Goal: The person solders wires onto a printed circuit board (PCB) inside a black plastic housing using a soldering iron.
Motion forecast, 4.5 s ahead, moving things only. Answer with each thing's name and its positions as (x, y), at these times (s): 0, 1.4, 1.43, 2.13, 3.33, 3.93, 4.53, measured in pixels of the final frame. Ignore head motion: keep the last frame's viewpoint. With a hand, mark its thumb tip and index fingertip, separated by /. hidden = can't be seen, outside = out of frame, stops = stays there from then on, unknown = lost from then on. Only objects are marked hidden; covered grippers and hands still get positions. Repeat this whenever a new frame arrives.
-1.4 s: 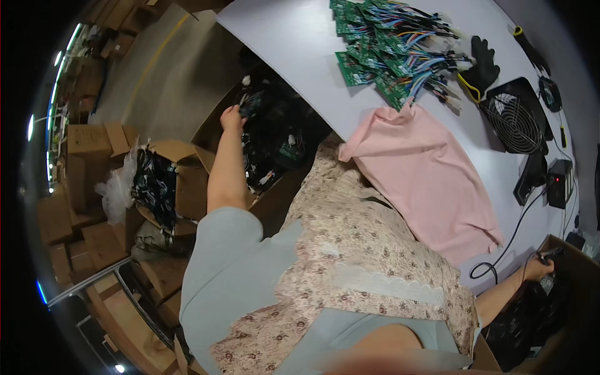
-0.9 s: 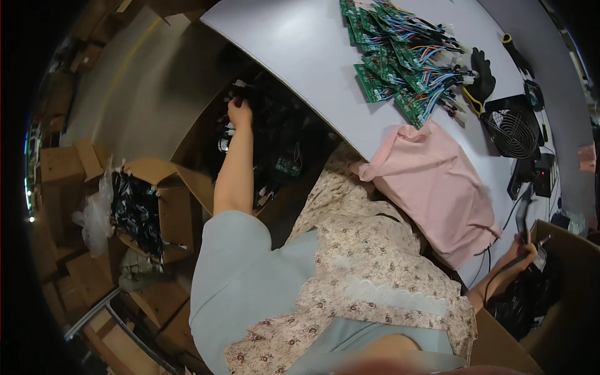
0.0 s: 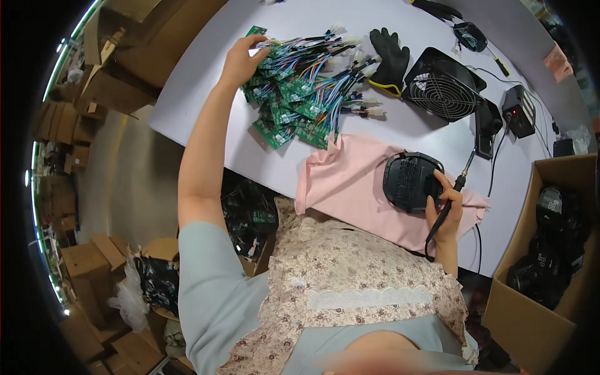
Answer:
soldering iron: (457, 186) (456, 191) (458, 190) (458, 191) (451, 194) (456, 209) (460, 199)
black plastic housing: (412, 182) (412, 183) (412, 183) (414, 184) (418, 177) (420, 192) (427, 183)
green circuit board with wires: (257, 39) (230, 30) (239, 38) (201, 62) (405, 186) (406, 197) (412, 187)
green circuit board with wires: hidden (356, 104) (366, 121) (366, 137) stops
left hand: (270, 51)/(265, 39) (224, 36)/(205, 31) (232, 44)/(214, 36) (189, 73)/(186, 67) (389, 206)/(414, 177) (391, 221)/(414, 184) (396, 204)/(423, 170)
right hand: (431, 197)/(443, 197) (433, 196)/(444, 197) (432, 196)/(443, 197) (433, 197)/(444, 197) (420, 205)/(438, 199) (422, 218)/(441, 215) (427, 207)/(448, 203)

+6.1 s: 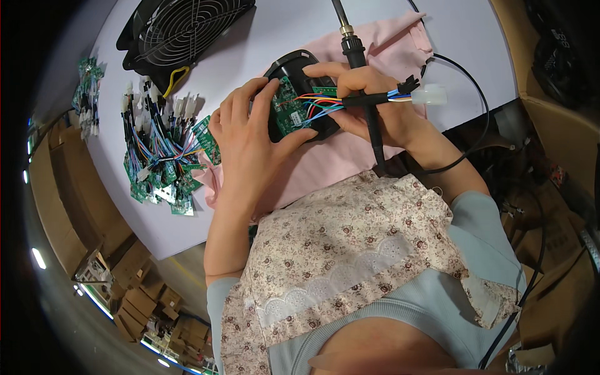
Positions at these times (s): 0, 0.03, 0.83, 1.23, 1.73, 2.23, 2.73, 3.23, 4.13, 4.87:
soldering iron: (358, 67) (358, 68) (359, 66) (358, 66) (446, 52) (337, 90) (335, 98) (343, 105) (348, 51) (346, 57)
left hand: (307, 134)/(276, 85) (308, 133)/(276, 84) (300, 121)/(278, 81) (298, 126)/(283, 85) (300, 124)/(283, 81) (300, 122)/(285, 93) (290, 126)/(286, 98) (290, 148)/(305, 122) (301, 148)/(309, 124) (302, 150)/(309, 126)
right hand: (330, 112)/(343, 91) (330, 111)/(343, 92) (333, 111)/(341, 91) (333, 112)/(341, 92) (400, 72)/(422, 55) (344, 123)/(335, 125) (341, 133)/(331, 127) (348, 134)/(338, 130) (326, 40)/(347, 40) (328, 47)/(347, 46)

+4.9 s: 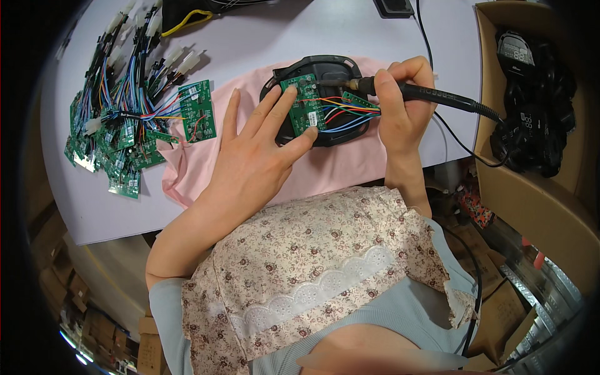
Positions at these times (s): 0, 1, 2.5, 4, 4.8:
soldering iron: (386, 88) (384, 89) (387, 135) stops
right hand: (378, 73)/(390, 79) (377, 74)/(389, 82) (382, 123)/(397, 129) (381, 127)/(396, 132) (376, 127)/(391, 131)

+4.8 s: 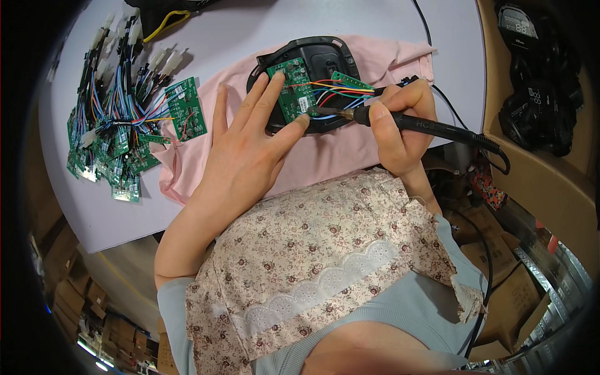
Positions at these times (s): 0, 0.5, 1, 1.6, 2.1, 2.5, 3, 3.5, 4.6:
soldering iron: (382, 118) (391, 106) (360, 102) (357, 98) (357, 97) (357, 96) (357, 97) (363, 94) (458, 73)
right hand: (371, 106)/(388, 109) (380, 95)/(398, 99) (341, 93)/(362, 92) (342, 86)/(365, 87) (343, 84)/(365, 86) (341, 83)/(363, 86) (342, 84)/(364, 88) (342, 84)/(364, 84) (368, 81)/(428, 78)

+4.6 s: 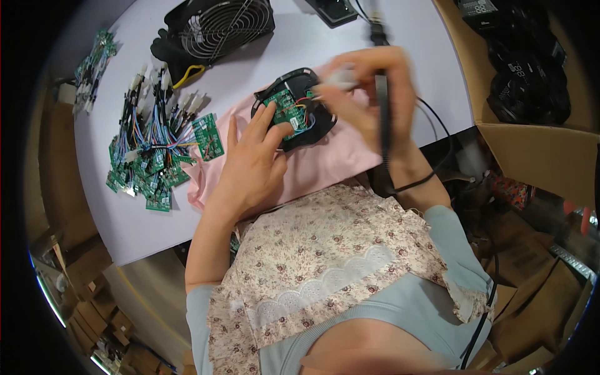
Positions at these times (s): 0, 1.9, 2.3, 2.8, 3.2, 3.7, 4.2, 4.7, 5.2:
soldering iron: (381, 61) (347, 87) (358, 87) (355, 89) stops
green circuit board with wires: (285, 111) (282, 121) (285, 125) (286, 113) (285, 109) (286, 118) (280, 117) stops
left hand: (279, 156)/(289, 127) (290, 121)/(288, 104) (287, 110)/(285, 104) (297, 120)/(297, 110) (302, 123)/(303, 114) (314, 131)/(311, 115) (309, 132)/(309, 117) stops
right hand: (320, 92)/(352, 73) (322, 116)/(331, 103) (322, 114)/(337, 98) (322, 113)/(334, 98) (322, 112)/(334, 99) (323, 112)/(329, 92) (322, 112)/(328, 92) (323, 110)/(335, 100) (323, 110)/(334, 100)

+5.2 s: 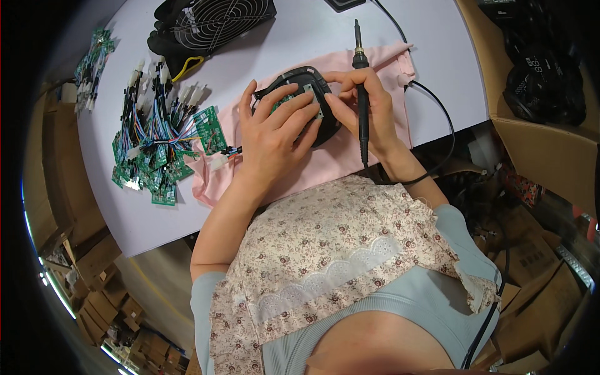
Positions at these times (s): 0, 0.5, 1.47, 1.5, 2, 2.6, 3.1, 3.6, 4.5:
soldering iron: (361, 75) (361, 74) (360, 74) (360, 74) (358, 74) (354, 76) (353, 72) (379, 60) (377, 83)
right hand: (329, 99)/(342, 88) (330, 99)/(344, 89) (328, 100)/(343, 89) (328, 99)/(343, 90) (328, 98)/(341, 89) (323, 99)/(335, 88) (324, 94)/(335, 86) (409, 56)/(379, 46) (379, 75)/(388, 78)

